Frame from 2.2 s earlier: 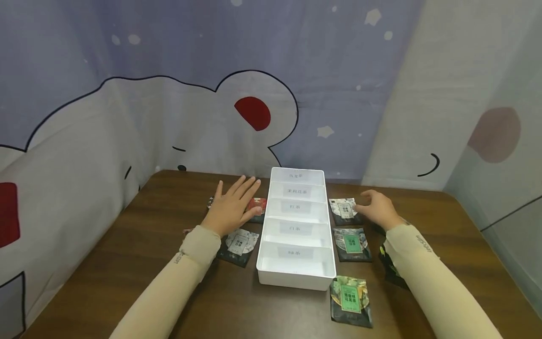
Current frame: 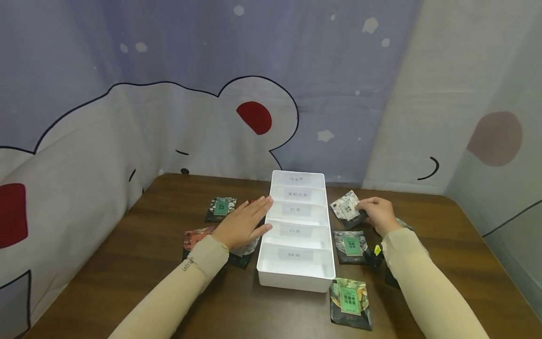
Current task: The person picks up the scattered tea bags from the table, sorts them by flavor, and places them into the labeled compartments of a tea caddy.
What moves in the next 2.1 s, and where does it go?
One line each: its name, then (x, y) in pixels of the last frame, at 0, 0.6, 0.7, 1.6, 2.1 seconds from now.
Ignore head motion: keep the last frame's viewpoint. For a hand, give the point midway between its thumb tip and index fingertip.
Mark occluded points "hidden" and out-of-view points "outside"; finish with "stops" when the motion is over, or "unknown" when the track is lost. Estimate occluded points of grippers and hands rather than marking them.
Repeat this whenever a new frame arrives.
white and black tea bag: (349, 208) (352, 206) (352, 205) (351, 197) (337, 205)
right hand: (352, 205) (358, 200) (358, 200) (361, 197) (348, 205)

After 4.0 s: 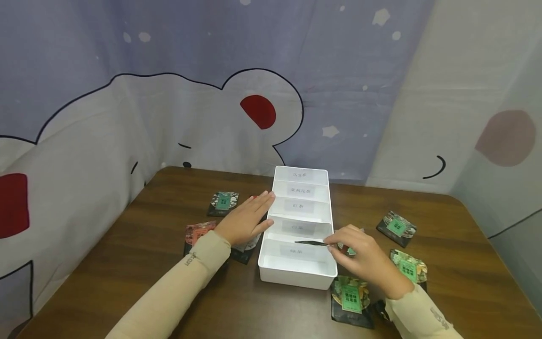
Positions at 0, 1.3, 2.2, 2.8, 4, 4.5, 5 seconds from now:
dark tea bag with green label: (351, 249) (351, 249) (351, 246) (352, 240) (361, 219) (359, 217) (338, 226)
right hand: (323, 244) (357, 223) (357, 236) (358, 232) (374, 215) (372, 213) (353, 219)

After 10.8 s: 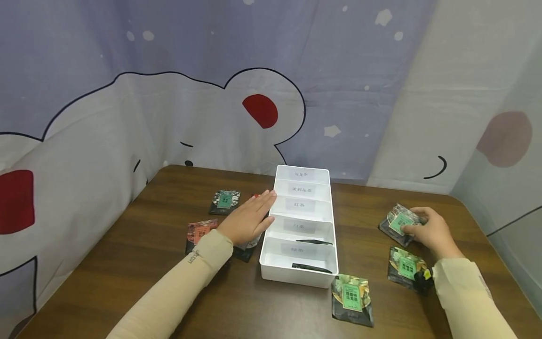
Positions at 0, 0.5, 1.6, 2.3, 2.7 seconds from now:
dark tea bag with green label: (400, 224) (400, 218) (382, 207) (356, 214) (339, 227)
right hand: (402, 218) (405, 210) (392, 205) (369, 209) (352, 220)

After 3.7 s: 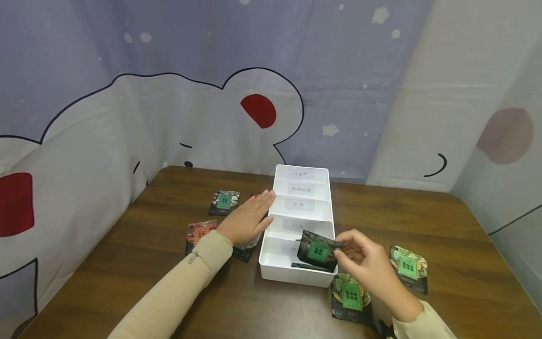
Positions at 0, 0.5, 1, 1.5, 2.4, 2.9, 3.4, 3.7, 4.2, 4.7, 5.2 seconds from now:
dark tea bag with green label: (319, 250) (315, 261) (315, 267) stops
yellow-green and black tea bag: (351, 299) (351, 299) (351, 299) (351, 299) (351, 299) (351, 297) (350, 292) (350, 283) (352, 269) (352, 257) (352, 241)
right hand: (331, 246) (327, 262) (327, 265) (335, 259) (338, 271) (341, 285) (343, 287) (343, 274) (351, 257) (354, 244) (358, 228)

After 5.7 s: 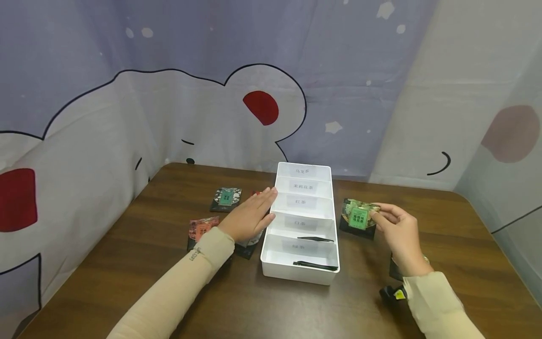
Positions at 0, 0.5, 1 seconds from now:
yellow-green and black tea bag: (358, 218) (360, 195) (354, 171)
right hand: (366, 207) (369, 187) (364, 168)

